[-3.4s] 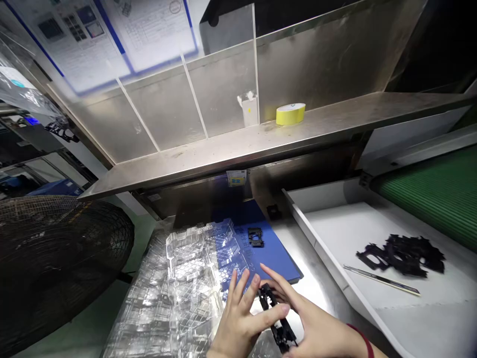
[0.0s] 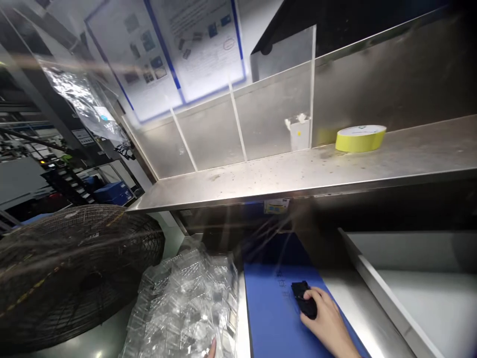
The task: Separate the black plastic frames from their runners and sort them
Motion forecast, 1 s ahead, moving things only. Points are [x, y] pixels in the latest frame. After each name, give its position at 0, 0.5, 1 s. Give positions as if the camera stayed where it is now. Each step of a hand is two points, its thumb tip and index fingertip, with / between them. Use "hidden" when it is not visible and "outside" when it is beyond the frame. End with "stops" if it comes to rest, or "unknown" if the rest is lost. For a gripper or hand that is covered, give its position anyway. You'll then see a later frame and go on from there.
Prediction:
black plastic frame: [305, 300] [299, 340] outside
black plastic frame: [301, 291] [322, 329] outside

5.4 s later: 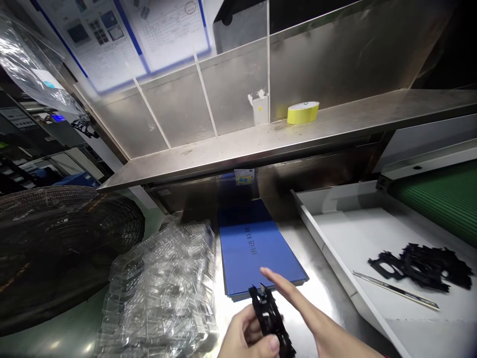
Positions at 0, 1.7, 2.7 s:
black plastic frame: [268, 320] outside [119, 340]
black plastic frame: [277, 323] [116, 354] [123, 315]
right hand: outside/[266, 275] [125, 354]/[122, 350] [131, 320]/[130, 299]

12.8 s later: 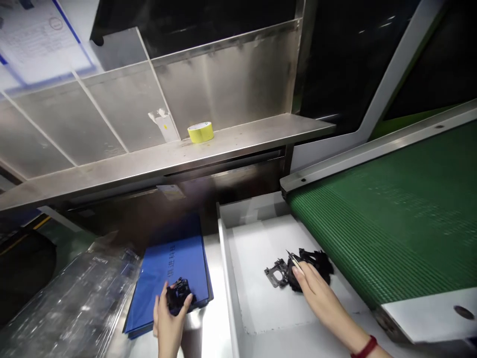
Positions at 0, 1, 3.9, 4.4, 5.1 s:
slim metal knife: [297, 265] [265, 261] hidden hidden [302, 300]
black plastic frame: hidden hidden hidden outside [183, 280]
black plastic frame: hidden hidden hidden [218, 357] [170, 285]
right hand: [294, 266]/[293, 277] [265, 273]/[266, 274] unknown

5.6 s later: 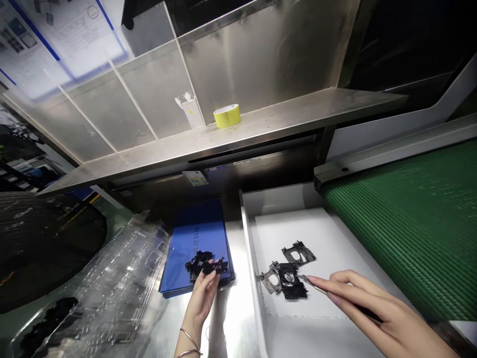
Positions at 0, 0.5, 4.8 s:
black plastic frame: [216, 266] [229, 265] [229, 265]
left hand: [215, 271]/[212, 262] [209, 270]/[194, 259] unknown

